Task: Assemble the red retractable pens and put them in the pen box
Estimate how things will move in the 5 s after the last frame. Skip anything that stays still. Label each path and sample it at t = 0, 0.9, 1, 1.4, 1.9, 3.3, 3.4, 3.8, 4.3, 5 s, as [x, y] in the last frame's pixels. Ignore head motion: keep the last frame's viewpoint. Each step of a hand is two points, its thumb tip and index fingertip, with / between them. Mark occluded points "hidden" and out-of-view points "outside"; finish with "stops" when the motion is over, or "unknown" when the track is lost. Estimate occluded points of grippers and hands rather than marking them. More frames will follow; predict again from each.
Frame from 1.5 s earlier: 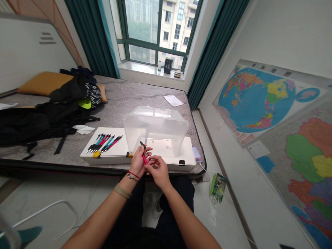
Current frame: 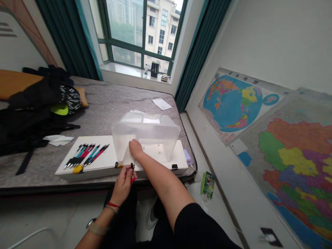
red pen barrel: [133, 178] [140, 166] [139, 166] [138, 168] [131, 170] [138, 171] [137, 170] [135, 170] [132, 170] [137, 176]
black pen grip section: [132, 167] [137, 154] [136, 154] [136, 155] [129, 157] [137, 159] [136, 158] [134, 159] [131, 158] [139, 163]
left hand: [134, 169]/[134, 170] [139, 158]/[139, 158] [139, 158]/[139, 158] [139, 159]/[139, 158] [132, 160]/[133, 160] [138, 162]/[139, 162] [137, 162]/[139, 162] [136, 162]/[137, 163] [132, 161]/[135, 161] [139, 167]/[139, 165]
right hand: [133, 145]/[131, 146] [142, 161]/[140, 162] [144, 161]/[141, 162] [142, 166]/[137, 165] [150, 147]/[147, 146] [161, 144]/[159, 145] [161, 144]/[159, 145] [158, 144]/[156, 145] [152, 147]/[152, 145] [159, 158]/[156, 158]

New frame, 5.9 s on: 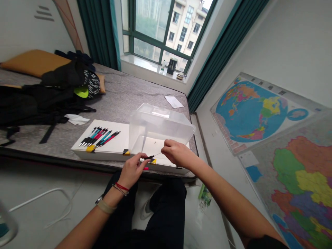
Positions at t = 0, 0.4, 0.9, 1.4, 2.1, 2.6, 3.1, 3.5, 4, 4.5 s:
red pen barrel: [146, 169] [145, 167] [141, 164] [139, 163] [139, 162] [140, 160] [150, 158] [152, 158] [149, 158] [152, 159]
black pen grip section: [150, 158] [150, 157] [144, 152] [141, 151] [140, 148] [140, 146] [150, 143] [152, 144] [151, 146] [153, 148]
thin pen refill: [157, 154] [155, 155] [150, 147] [143, 144] [141, 140] [138, 139] [144, 136] [147, 138] [145, 140] [147, 142]
small metal pen tip: [155, 142] [155, 142] [155, 142] [155, 142] [153, 141] [152, 147] [155, 149] [158, 149] [157, 149] [160, 151]
left hand: [149, 161]/[148, 159] [149, 160]/[149, 158] [143, 156]/[143, 153] [141, 154]/[141, 152] [142, 152]/[141, 151] [142, 149]/[141, 148] [153, 147]/[151, 146] [155, 148]/[153, 146] [154, 151]/[152, 146] [156, 151]/[153, 147]
right hand: [163, 153]/[164, 155] [156, 155]/[155, 157] [163, 141]/[160, 140] [165, 141]/[164, 143] [157, 142]/[155, 143] [154, 147]/[154, 146] [156, 152]/[156, 151] [156, 150]/[155, 150] [159, 148]/[151, 149] [162, 148]/[153, 152]

